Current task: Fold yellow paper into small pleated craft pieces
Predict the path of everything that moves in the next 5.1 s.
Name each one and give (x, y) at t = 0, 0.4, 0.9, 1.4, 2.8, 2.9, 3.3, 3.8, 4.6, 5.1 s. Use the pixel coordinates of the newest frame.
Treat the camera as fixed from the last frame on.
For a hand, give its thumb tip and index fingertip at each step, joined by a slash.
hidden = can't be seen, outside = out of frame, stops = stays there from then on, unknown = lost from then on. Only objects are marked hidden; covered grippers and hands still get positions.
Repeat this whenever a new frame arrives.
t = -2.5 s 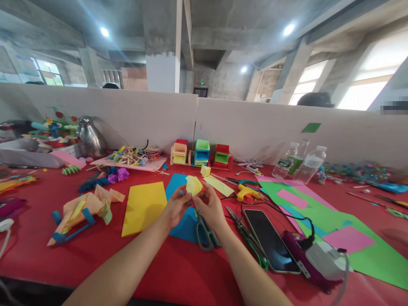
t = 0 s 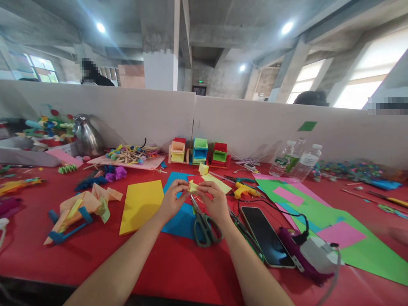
pale yellow folded paper piece: (193, 188) (192, 190) (192, 191) (192, 193) (191, 201) (191, 202) (192, 205) (191, 201) (191, 205) (190, 196)
left hand: (192, 192)/(192, 191) (191, 193)/(191, 194) (191, 192)/(190, 194) (191, 192)/(189, 192) (191, 193)/(192, 196) (191, 193)/(192, 197) (192, 194)/(191, 196) (192, 193)/(193, 196) (192, 195)/(192, 199) (189, 192)/(188, 183)
right hand: (198, 191)/(195, 190) (197, 192)/(195, 191) (197, 192)/(193, 191) (197, 193)/(194, 194) (196, 191)/(196, 193) (196, 191)/(195, 191) (194, 192)/(194, 195) (196, 191)/(195, 194) (194, 194)/(192, 193) (190, 201)/(190, 191)

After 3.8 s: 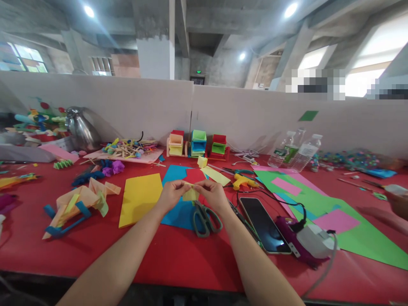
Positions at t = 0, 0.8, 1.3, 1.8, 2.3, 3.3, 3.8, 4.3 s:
pale yellow folded paper piece: (191, 193) (190, 197) (189, 188) (194, 185) (192, 183) (192, 183) (191, 183) (190, 187)
left hand: (191, 185)/(192, 188) (191, 187)/(192, 191) (188, 184)/(187, 176) (192, 188)/(192, 188) (192, 184)/(194, 183) (187, 180)/(191, 183) stops
right hand: (195, 184)/(194, 186) (193, 186)/(191, 185) (189, 193)/(189, 183) (198, 181)/(196, 181) (198, 184)/(194, 175) (199, 184)/(193, 176) (199, 181)/(193, 176) (197, 183)/(191, 179)

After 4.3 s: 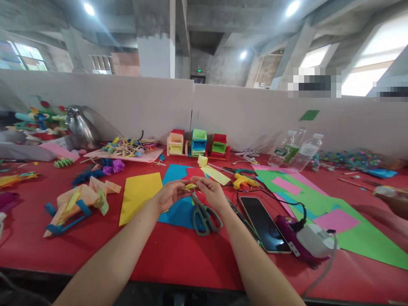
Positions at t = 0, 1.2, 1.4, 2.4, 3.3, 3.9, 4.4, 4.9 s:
left hand: (186, 187)/(190, 182) (186, 187)/(190, 182) (187, 188)/(190, 183) (195, 194)/(195, 179) (192, 184)/(195, 183) (193, 184)/(196, 186) (191, 181)/(195, 182) (190, 181)/(193, 180)
right hand: (197, 182)/(191, 178) (196, 184)/(192, 183) (194, 185)/(193, 185) (198, 184)/(196, 182) (196, 182)/(195, 182) (195, 182)/(194, 183) (196, 181)/(196, 182) (200, 181)/(201, 182)

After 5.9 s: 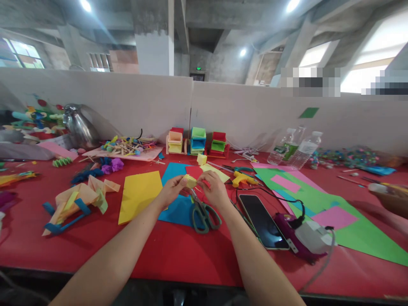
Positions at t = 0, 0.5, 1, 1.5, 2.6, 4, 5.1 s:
pale yellow folded paper piece: (190, 181) (190, 181) (191, 185) (189, 186) (187, 189) (190, 188) (193, 186)
right hand: (199, 180)/(197, 184) (197, 181)/(198, 183) (197, 180)/(196, 181) (196, 180)/(197, 184) (190, 184)/(192, 188) (194, 181)/(193, 178) (196, 178)/(195, 175)

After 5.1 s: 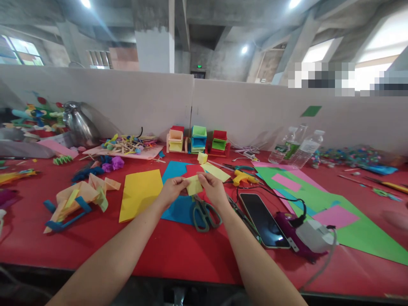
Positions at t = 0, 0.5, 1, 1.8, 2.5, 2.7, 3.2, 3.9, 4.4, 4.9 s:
pale yellow folded paper piece: (194, 184) (194, 187) (192, 184) (191, 182) (193, 181) (190, 177) (186, 178) (189, 179) stops
right hand: (197, 177)/(196, 174) (197, 177)/(196, 174) (198, 179)/(196, 176) (197, 178)/(196, 174) (199, 177)/(198, 174) (196, 178)/(196, 176) (191, 185)/(190, 184) (189, 183)/(190, 180) (189, 184)/(190, 179) (192, 182)/(194, 183)

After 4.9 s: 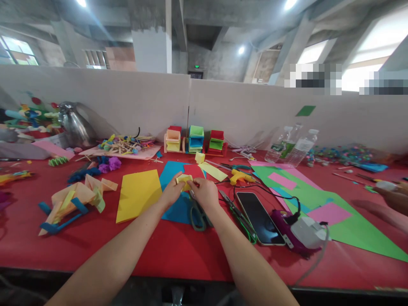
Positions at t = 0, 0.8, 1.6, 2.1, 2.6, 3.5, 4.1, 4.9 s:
pale yellow folded paper piece: (184, 181) (189, 190) (180, 171) (167, 163) (173, 164) (178, 170) (182, 174) (175, 178)
pale yellow folded paper piece: (200, 157) (200, 157) (200, 157) (193, 155) (184, 165) (183, 162) (185, 167) (176, 171)
left hand: (185, 180)/(184, 173) (184, 188)/(195, 184) (177, 170)/(178, 171) (163, 163)/(166, 162) (178, 170)/(180, 165) (165, 161)/(169, 159) (174, 166)/(178, 166) (173, 169)/(178, 166)
right hand: (189, 181)/(191, 182) (193, 184)/(192, 181) (200, 162)/(202, 159) (192, 158)/(195, 155) (180, 170)/(182, 172) (185, 168)/(185, 164) (187, 170)/(186, 164) (182, 173)/(180, 170)

